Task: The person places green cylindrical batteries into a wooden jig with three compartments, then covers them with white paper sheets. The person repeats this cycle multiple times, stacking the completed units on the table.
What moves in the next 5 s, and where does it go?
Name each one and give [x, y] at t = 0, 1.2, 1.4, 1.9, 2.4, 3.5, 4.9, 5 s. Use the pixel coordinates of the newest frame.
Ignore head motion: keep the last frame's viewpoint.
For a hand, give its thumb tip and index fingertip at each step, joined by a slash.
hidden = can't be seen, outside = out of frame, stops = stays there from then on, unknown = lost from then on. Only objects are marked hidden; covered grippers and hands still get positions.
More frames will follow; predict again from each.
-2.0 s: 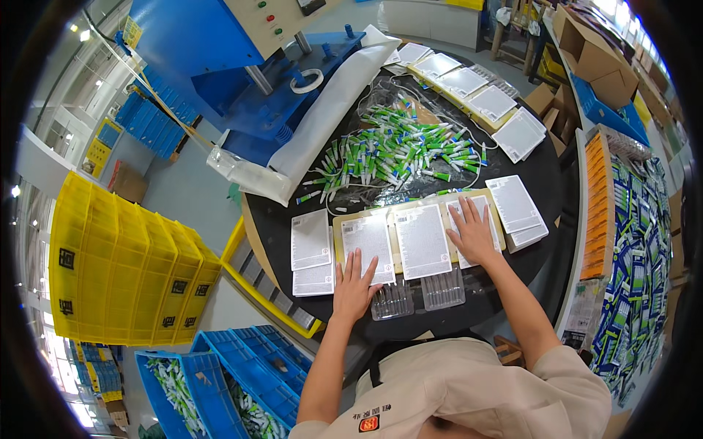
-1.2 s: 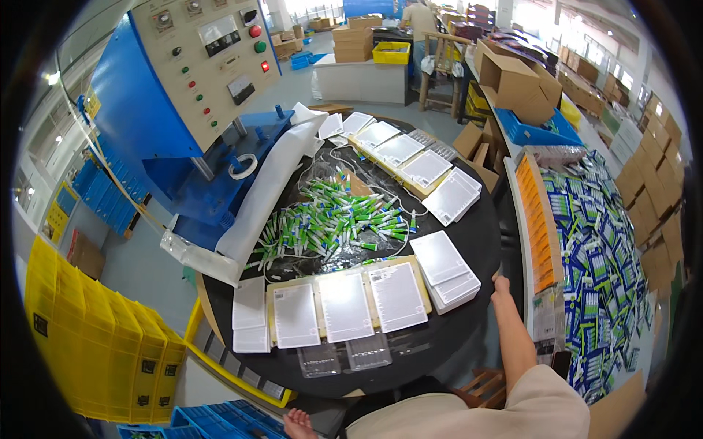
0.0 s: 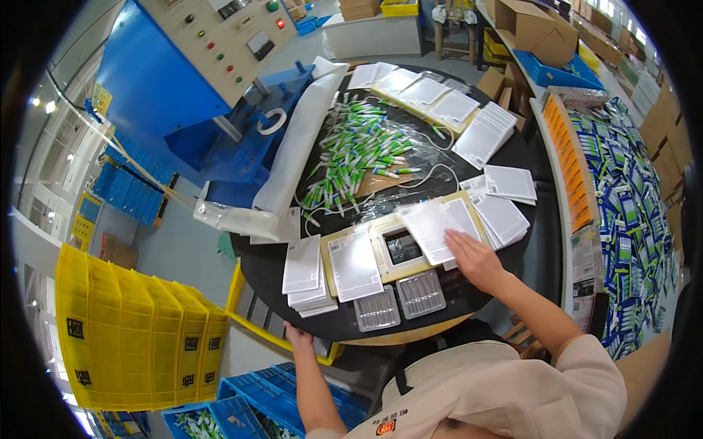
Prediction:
sealed blister pack with white back: [355, 264] [427, 262] [527, 243] hidden hidden hidden hidden hidden
sealed blister pack with white back: [431, 230] [427, 266] [533, 235] hidden hidden hidden hidden hidden
sealed blister pack with white back: [460, 222] [429, 267] [531, 229] hidden hidden hidden hidden hidden
clear plastic blister tray: [376, 308] [376, 308] [376, 308] [376, 308] [356, 304] [339, 256] stops
clear plastic blister tray: [421, 294] [421, 294] [421, 294] [421, 294] [402, 301] [406, 300] [388, 247] [390, 249]
left hand: [281, 320]/[293, 307] [412, 267]/[418, 258] [443, 241]/[445, 220] [344, 208]/[339, 209] [364, 344]/[360, 332] [342, 282]/[342, 277] [415, 328]/[411, 317] [411, 328]/[409, 320]
right hand: [458, 259]/[450, 239] [449, 281]/[441, 272] [562, 244]/[559, 247] [543, 197]/[542, 189] [412, 335]/[407, 321] [415, 328]/[414, 321] [397, 263]/[396, 259] [396, 269]/[397, 265]

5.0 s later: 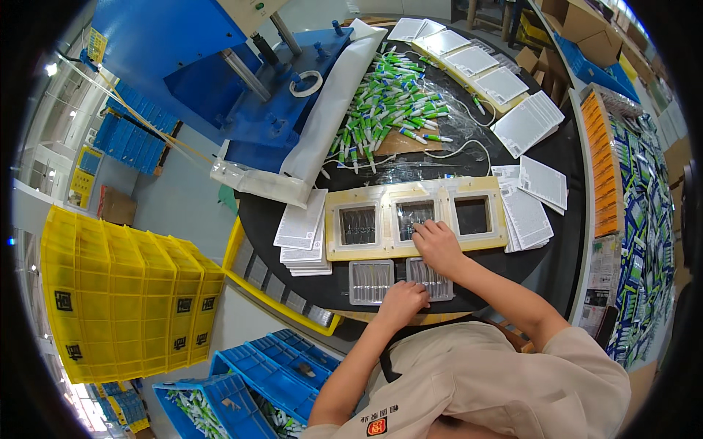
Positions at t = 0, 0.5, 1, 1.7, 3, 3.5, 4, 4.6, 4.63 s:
clear plastic blister tray: [431, 278] [427, 273] [478, 215] [470, 212] stops
green and white tube: hidden hidden hidden [414, 133] [352, 219] [346, 215] stops
green and white tube: hidden hidden hidden hidden hidden [412, 164] [409, 174] [367, 214] [367, 214]
left hand: [424, 308]/[423, 300] [426, 300]/[425, 295] [423, 299]/[402, 267] [373, 165]/[361, 164] [368, 252]/[357, 233] [357, 229]/[350, 212] [355, 157]/[342, 155] [364, 241]/[358, 235] [364, 239]/[358, 233]
right hand: [417, 243]/[418, 238] [430, 305]/[431, 296] [495, 249]/[495, 246] [431, 152]/[432, 149] [360, 169]/[357, 166] [416, 152]/[420, 150] [416, 182]/[413, 176] [385, 241]/[376, 229] [384, 241]/[376, 229]

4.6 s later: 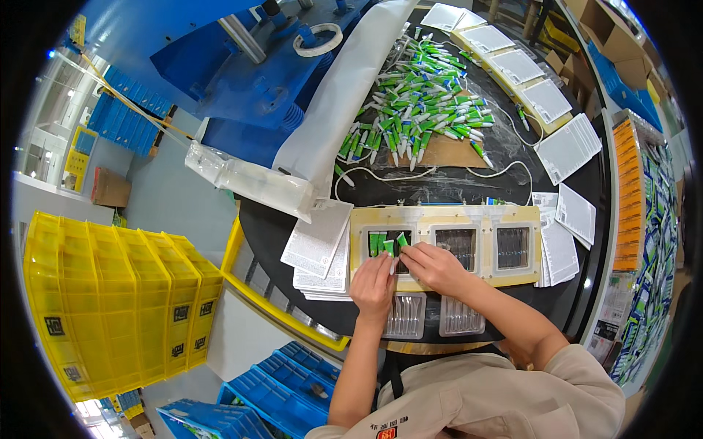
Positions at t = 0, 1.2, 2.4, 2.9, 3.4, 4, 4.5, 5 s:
green and white tube: hidden hidden hidden hidden hidden [430, 221] [435, 242] [453, 242]
green and white tube: hidden hidden hidden hidden hidden [480, 184] [468, 245] [459, 238]
left hand: [393, 265]/[388, 259] [405, 276]/[395, 253] [406, 281]/[399, 253] [409, 129]/[384, 108] [430, 159]/[434, 146] [416, 225]/[420, 221] [417, 249]/[416, 236] [435, 273]/[443, 252]
right hand: [416, 270]/[408, 256] [393, 160]/[401, 158] [419, 244]/[419, 228] [441, 134]/[436, 111] [499, 157]/[498, 147] [469, 184]/[477, 176] [466, 268]/[458, 255] [458, 257]/[452, 246]

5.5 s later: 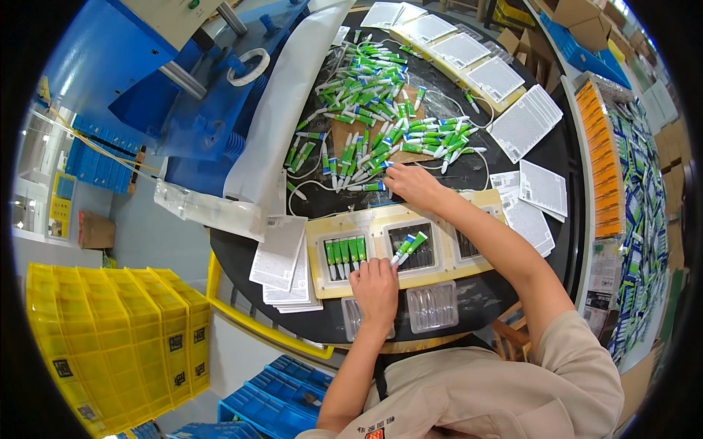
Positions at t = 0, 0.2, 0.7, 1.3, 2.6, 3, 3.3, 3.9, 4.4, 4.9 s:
green and white tube: [403, 248] [389, 245] [395, 243] stops
green and white tube: [367, 187] [367, 187] [367, 187] [367, 187] [367, 187] [371, 185] [376, 190] [413, 240] stops
green and white tube: hidden hidden hidden hidden hidden [372, 167] [435, 232] [428, 238] stops
green and white tube: hidden hidden hidden hidden hidden hidden hidden hidden [474, 149] [479, 183]
left hand: [396, 268]/[387, 261] [389, 267]/[382, 263] [402, 274]/[402, 262] [421, 259]/[413, 255] [407, 272]/[402, 247] [360, 199]/[359, 190] [366, 205]/[365, 202] [413, 264]/[417, 252] [415, 259]/[413, 244] [381, 161]/[383, 154]
right hand: [396, 190]/[393, 187] [394, 192]/[391, 188] [429, 266]/[421, 256] [435, 243]/[432, 234] [395, 185]/[395, 177] [386, 171]/[384, 166] [439, 248]/[434, 234] [426, 262]/[427, 247] [463, 177]/[459, 170] [481, 195]/[482, 188]

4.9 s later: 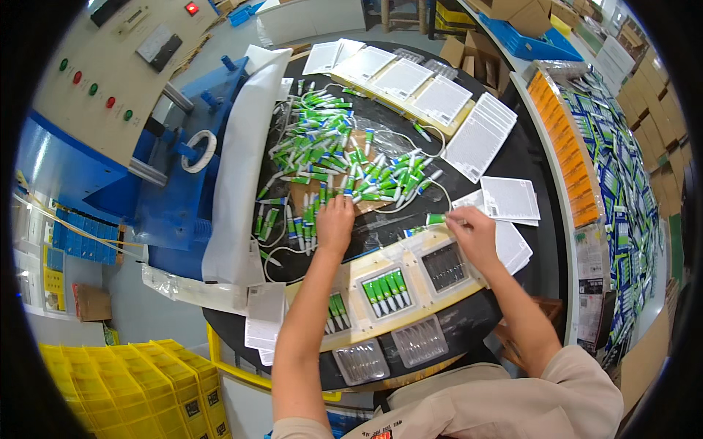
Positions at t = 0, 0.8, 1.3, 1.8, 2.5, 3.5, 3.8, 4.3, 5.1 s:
green and white tube: [438, 219] [434, 248] [431, 265] [432, 268] [432, 268] [432, 268] [432, 268] [432, 268] hidden
green and white tube: hidden [420, 167] [458, 257] [445, 262] [444, 263] [444, 263] [444, 263] [444, 263] hidden
white printed backing card: [510, 199] [510, 199] [510, 199] [510, 199] [510, 199] [510, 199] [510, 199] [502, 201] [472, 261]
white printed backing card: hidden hidden hidden hidden hidden hidden hidden [505, 206] [463, 275]
left hand: [344, 211]/[345, 204] [430, 277]/[428, 268] [438, 289]/[441, 274] [441, 298]/[437, 273] [372, 200]/[372, 194] [455, 290]/[449, 264] [458, 303]/[451, 275] [439, 298]/[431, 272] [287, 346]/[261, 321]
right hand: [445, 225]/[445, 218] [416, 169]/[431, 171] [469, 264]/[469, 256] [452, 277]/[453, 269] [405, 198]/[403, 193] [478, 262]/[469, 251] [516, 268]/[495, 247] [531, 214]/[518, 199] [479, 291]/[479, 286]

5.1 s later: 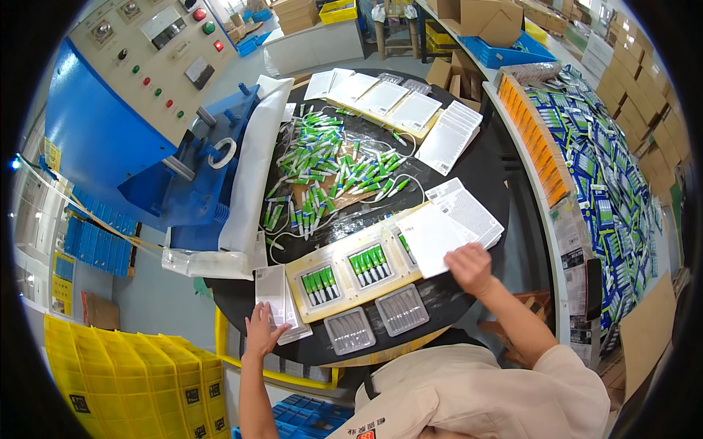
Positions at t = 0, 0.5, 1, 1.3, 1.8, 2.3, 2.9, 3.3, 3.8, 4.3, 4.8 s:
white printed backing card: [442, 234] [428, 247] [428, 247] [428, 247] [428, 246] [425, 246] stops
white printed backing card: [431, 241] [379, 270] [372, 275] [371, 268] [372, 266] [372, 266] [375, 265] [372, 266] [367, 266] stops
white printed backing card: [271, 294] [275, 299] [270, 294] [267, 294] [271, 294] [324, 292] stops
left hand: [287, 328]/[265, 305] [282, 331]/[274, 313] [285, 325]/[271, 305] [280, 321]/[274, 307] [281, 326]/[275, 309] [339, 324]/[337, 310] [383, 298]/[385, 266] [378, 292]/[381, 267] [386, 306]/[365, 279] [386, 307]/[365, 279] [395, 283]/[383, 253]
right hand: [451, 261]/[450, 256] [407, 291]/[393, 280] [392, 298]/[380, 285] [388, 295]/[374, 281] [443, 285]/[421, 258] [439, 273]/[428, 257] [437, 272]/[423, 256] [433, 275]/[417, 253] [359, 266]/[364, 241] [354, 262]/[357, 238] [365, 224]/[360, 213]

